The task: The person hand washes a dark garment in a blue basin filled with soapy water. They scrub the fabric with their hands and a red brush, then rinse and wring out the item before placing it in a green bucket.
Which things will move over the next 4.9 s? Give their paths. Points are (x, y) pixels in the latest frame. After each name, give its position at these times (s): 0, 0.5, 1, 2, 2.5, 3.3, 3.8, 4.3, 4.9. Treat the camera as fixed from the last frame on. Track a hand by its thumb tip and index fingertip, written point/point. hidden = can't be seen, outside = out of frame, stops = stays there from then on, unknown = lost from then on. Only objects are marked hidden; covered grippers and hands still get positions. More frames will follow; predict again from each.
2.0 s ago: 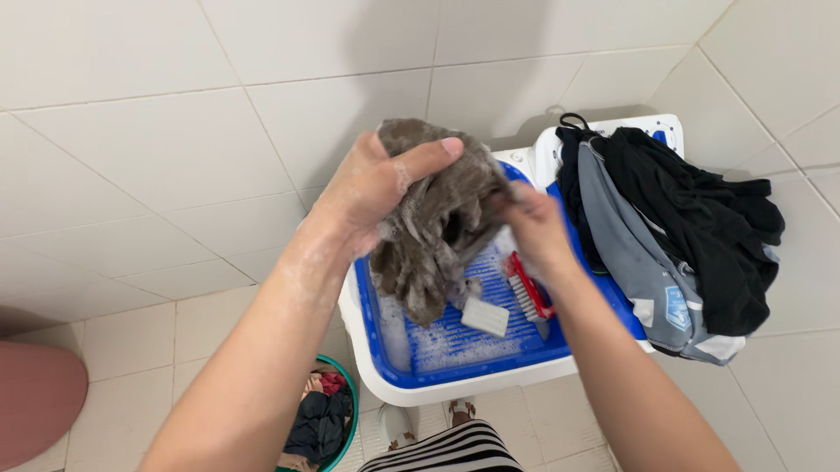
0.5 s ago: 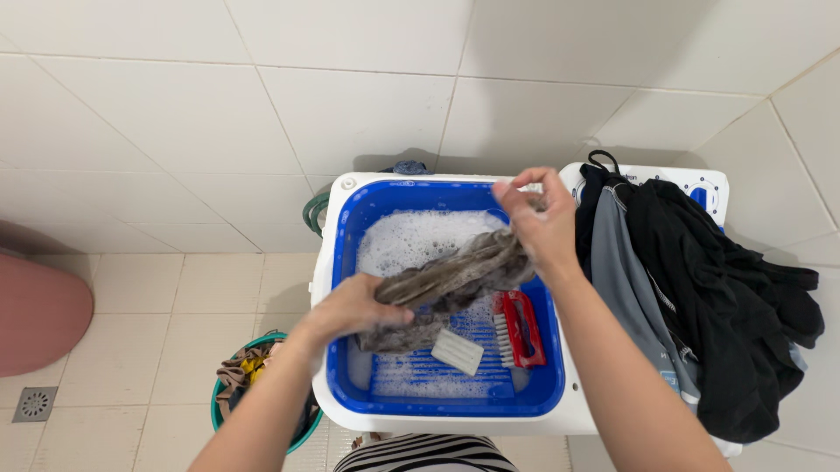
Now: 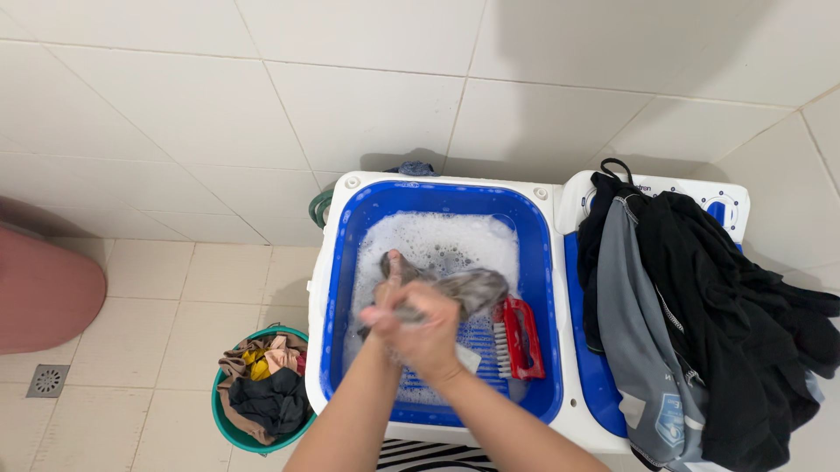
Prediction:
grey-brown wet garment: (446, 291) (456, 289) (403, 301) (414, 310) (406, 304) (424, 320) (459, 290) (438, 266) (443, 241)
left hand: (397, 251)/(421, 261) (398, 249)/(412, 277) (362, 242)/(374, 242) (398, 260)/(422, 273) (380, 293)/(388, 269) (416, 258)/(426, 256) (461, 348)/(445, 323) (433, 217)/(442, 215) (326, 173)/(373, 176)
right hand: (373, 309)/(388, 307) (391, 285)/(411, 313) (434, 293)/(456, 273) (413, 244)/(428, 272) (467, 264)/(485, 247) (418, 240)/(422, 263) (486, 176)/(503, 204) (484, 246)/(470, 242) (579, 221)/(572, 226)

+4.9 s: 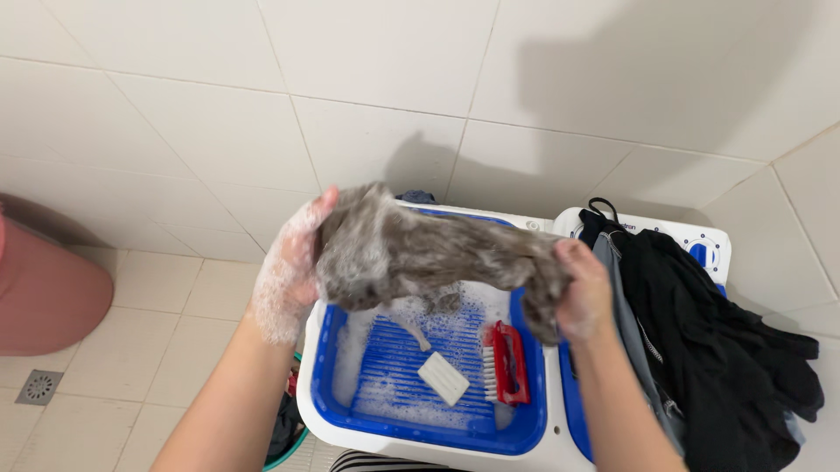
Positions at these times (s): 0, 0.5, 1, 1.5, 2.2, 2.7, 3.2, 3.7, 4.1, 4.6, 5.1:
grey-brown wet garment: (433, 256) (415, 300) (383, 290) (380, 281) (406, 293) (401, 291) (435, 303) (418, 287) (438, 291) (492, 313) (483, 304)
left hand: (331, 186)/(372, 192) (379, 281)/(395, 287) (328, 241)/(346, 235) (411, 296)/(424, 300) (373, 248)/(375, 247) (453, 295)/(458, 291) (443, 289)/(454, 297) (415, 288)/(426, 298) (471, 294)/(480, 295) (483, 290)/(473, 277) (397, 271)/(407, 253)
right hand: (562, 245)/(556, 250) (489, 285)/(495, 278) (420, 321)/(432, 312) (419, 278)/(421, 284) (445, 328)/(460, 315) (454, 270)/(456, 297) (475, 260)/(489, 270) (468, 312)/(444, 328) (493, 276)/(482, 307) (551, 239)/(566, 279) (629, 220)/(614, 254)

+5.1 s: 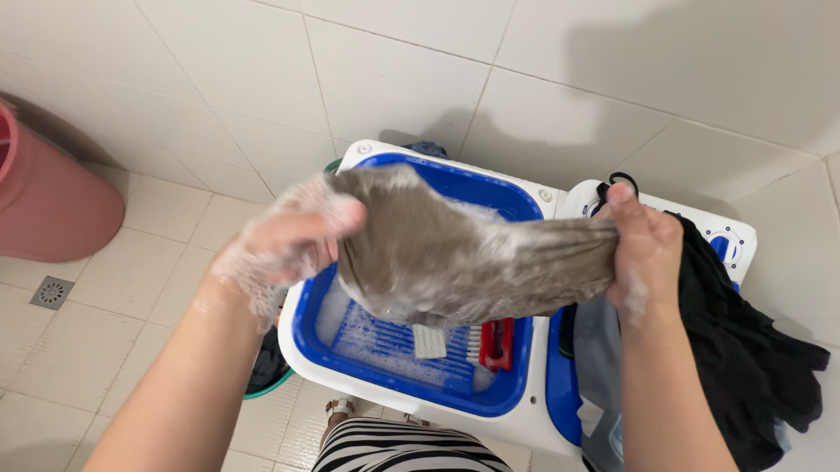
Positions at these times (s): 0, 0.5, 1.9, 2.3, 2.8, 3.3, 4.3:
grey-brown wet garment: (453, 260) (397, 245) (400, 256) (401, 267) (389, 258) (383, 241) (356, 250)
left hand: (361, 207)/(383, 199) (429, 257)/(429, 251) (391, 221)/(392, 216) (360, 232)/(356, 226) (328, 192)/(342, 185) (402, 249)/(411, 250) (327, 183)/(341, 194)
right hand: (620, 193)/(600, 229) (408, 273)/(420, 240) (406, 268)/(425, 259) (433, 285)/(445, 279) (434, 290)/(456, 281) (390, 220)/(393, 250) (375, 232)/(386, 233)

